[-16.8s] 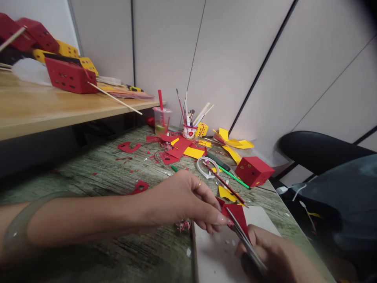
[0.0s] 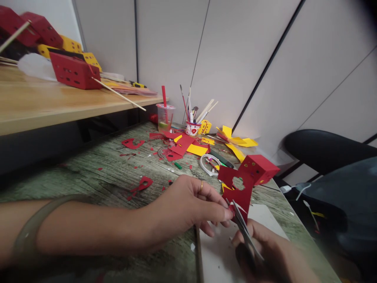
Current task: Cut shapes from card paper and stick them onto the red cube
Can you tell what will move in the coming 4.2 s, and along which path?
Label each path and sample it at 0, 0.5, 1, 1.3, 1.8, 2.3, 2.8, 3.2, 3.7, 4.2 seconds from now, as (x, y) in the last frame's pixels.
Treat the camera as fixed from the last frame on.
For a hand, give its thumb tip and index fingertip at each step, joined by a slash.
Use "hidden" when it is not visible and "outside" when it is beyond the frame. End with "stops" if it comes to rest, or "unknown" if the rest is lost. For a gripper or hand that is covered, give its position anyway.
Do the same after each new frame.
black-handled scissors: (244, 230) (252, 226) (260, 222) (271, 215) (259, 217) (263, 216) (241, 227) stops
red card piece with flower-shaped hole: (237, 189) (235, 189) (215, 191) stops
small red card cut-out shape: (230, 208) (230, 207) (227, 201) (230, 228) (234, 241) (236, 229) (236, 210) stops
left hand: (233, 216)/(232, 221) (233, 215)/(232, 218) (230, 209)/(228, 211) (227, 236)/(231, 238) (231, 239)/(233, 243) (237, 229)/(234, 230) (230, 214)/(235, 215) (235, 213)/(237, 215) (234, 217)/(237, 218) (234, 215)/(236, 217)

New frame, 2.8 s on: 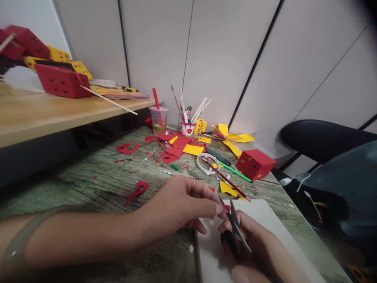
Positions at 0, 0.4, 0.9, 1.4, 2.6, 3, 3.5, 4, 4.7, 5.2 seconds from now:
left hand: (223, 213)/(228, 214) (227, 211)/(229, 212) (227, 215)/(230, 216) (226, 213)/(228, 215) (227, 216)/(230, 218) (227, 218)/(228, 220) (227, 219)/(228, 222) (228, 219)/(229, 217) (226, 214)/(229, 213) (228, 215)/(228, 212)
right hand: (223, 278)/(231, 243) (222, 271)/(230, 244) (225, 273)/(235, 251) (226, 269)/(238, 248) (230, 273)/(230, 245) (227, 274)/(227, 243) (231, 281)/(229, 248) (225, 275)/(228, 245) (228, 275)/(233, 249) unknown

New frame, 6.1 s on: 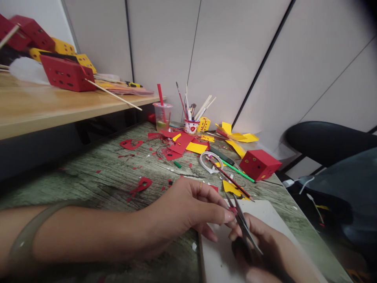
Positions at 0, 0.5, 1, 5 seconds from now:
left hand: (236, 220)/(237, 220) (236, 215)/(236, 213) (233, 211)/(234, 211) (230, 211)/(233, 210)
right hand: (231, 275)/(235, 247) (240, 274)/(240, 250) (241, 272)/(239, 252) unknown

